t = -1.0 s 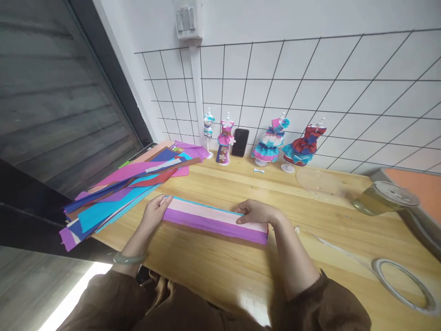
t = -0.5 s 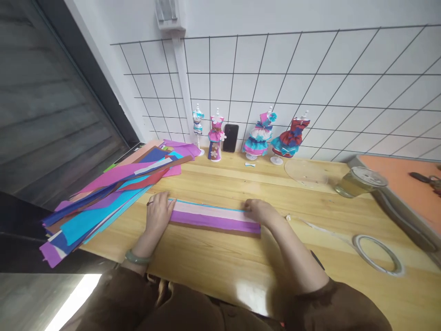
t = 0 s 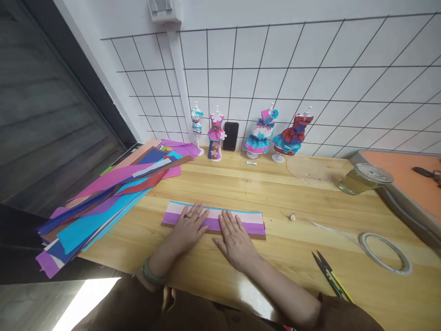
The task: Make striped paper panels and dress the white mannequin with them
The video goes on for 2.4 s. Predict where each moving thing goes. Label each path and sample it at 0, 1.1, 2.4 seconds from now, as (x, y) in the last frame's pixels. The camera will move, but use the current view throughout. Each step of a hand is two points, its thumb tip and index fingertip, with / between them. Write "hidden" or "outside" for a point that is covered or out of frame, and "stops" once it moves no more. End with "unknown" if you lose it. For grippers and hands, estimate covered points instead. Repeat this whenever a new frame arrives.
yellow and black thread snips: (331, 277) (324, 267) (292, 241)
left hand: (206, 227)/(209, 212) (214, 219)/(210, 202) (261, 222)/(256, 221)
right hand: (216, 240)/(219, 217) (324, 287)/(327, 269) (278, 240)/(274, 232)

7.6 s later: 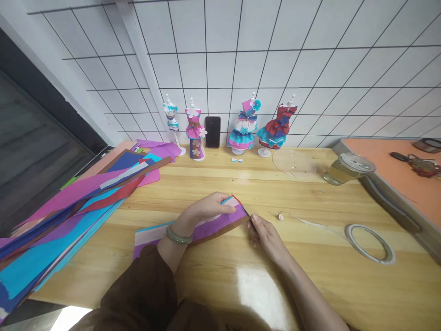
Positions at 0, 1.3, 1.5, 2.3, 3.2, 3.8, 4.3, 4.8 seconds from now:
left hand: (240, 212)/(240, 212) (241, 209)/(236, 212) (241, 210)/(237, 213) (245, 217)/(247, 221) (245, 212)/(247, 218) stops

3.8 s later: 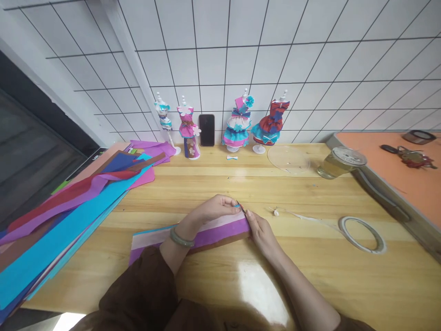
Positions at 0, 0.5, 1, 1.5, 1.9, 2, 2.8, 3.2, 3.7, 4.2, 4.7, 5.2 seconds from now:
striped paper panel: (196, 235) (196, 235) (194, 235) (210, 223) (220, 213) (222, 210) (215, 196) (218, 195) (202, 193) (202, 215) (198, 210) (198, 212)
yellow and black thread snips: (244, 211) (244, 210) (251, 211) (278, 200) (268, 202) (259, 205) (256, 209) (274, 202) (269, 203) (264, 207) (265, 211) (272, 211)
right hand: (247, 212)/(242, 225) (247, 211)/(244, 225) (241, 218)/(244, 218) (264, 201)/(265, 204) (257, 203)/(257, 202) (247, 209)/(250, 209) (241, 220)/(251, 216) (256, 207)/(265, 208) (251, 208)/(261, 209) (248, 215)/(256, 214) (246, 215)/(259, 219) (248, 215)/(253, 210)

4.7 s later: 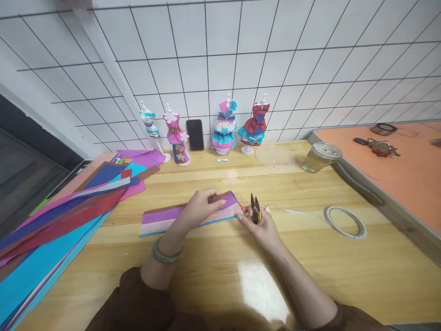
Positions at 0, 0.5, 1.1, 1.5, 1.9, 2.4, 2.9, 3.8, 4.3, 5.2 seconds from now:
striped paper panel: (191, 216) (191, 218) (194, 218) (194, 219) (190, 221) (185, 219) (186, 224) stops
yellow and black thread snips: (256, 210) (262, 209) (264, 217) (264, 215) (272, 207) (248, 212) (250, 208) (251, 207) stops
left hand: (226, 202)/(224, 205) (226, 204)/(229, 204) (237, 216)/(239, 218) (237, 219)/(236, 217) (234, 216)/(237, 216) (229, 205)/(232, 205) (224, 199)/(226, 193) (234, 218)/(234, 216) stops
right hand: (238, 216)/(251, 218) (240, 216)/(245, 210) (242, 221)/(255, 226) (243, 220)/(257, 226) (250, 208)/(260, 214) (235, 220)/(246, 220) (239, 215)/(246, 216) (245, 215)/(247, 214) stops

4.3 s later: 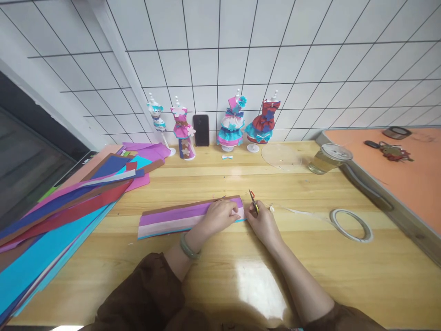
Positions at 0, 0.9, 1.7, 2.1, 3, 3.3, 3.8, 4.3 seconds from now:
striped paper panel: (191, 218) (191, 218) (194, 215) (194, 215) (198, 213) (193, 222) (187, 229) (186, 228)
yellow and black thread snips: (254, 203) (256, 202) (257, 202) (256, 202) (260, 201) (257, 204) (253, 208) (242, 207)
left hand: (237, 216)/(237, 213) (238, 216)/(237, 213) (234, 204)/(233, 203) (226, 194)/(225, 191) (225, 197)/(223, 198) (227, 208)/(228, 195) (236, 210)/(231, 210) (234, 209)/(233, 209)
right hand: (248, 211)/(250, 211) (248, 209)/(252, 211) (249, 208)/(252, 210) (250, 208)/(252, 210) (244, 208)/(248, 200) (243, 211)/(243, 209) (238, 216)/(239, 215) (247, 209)/(241, 218)

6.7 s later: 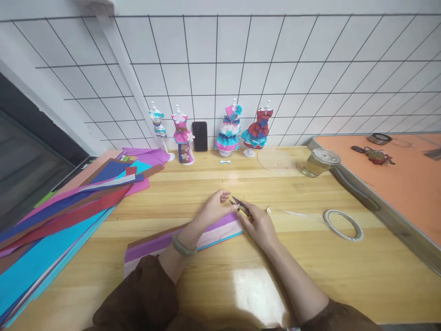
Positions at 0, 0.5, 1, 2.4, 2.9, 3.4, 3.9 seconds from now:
left hand: (237, 208)/(232, 194) (232, 205)/(234, 205) (228, 198)/(229, 199) (225, 195)/(225, 198) (235, 208)/(233, 207) (223, 195)/(224, 199) (222, 201)/(221, 203)

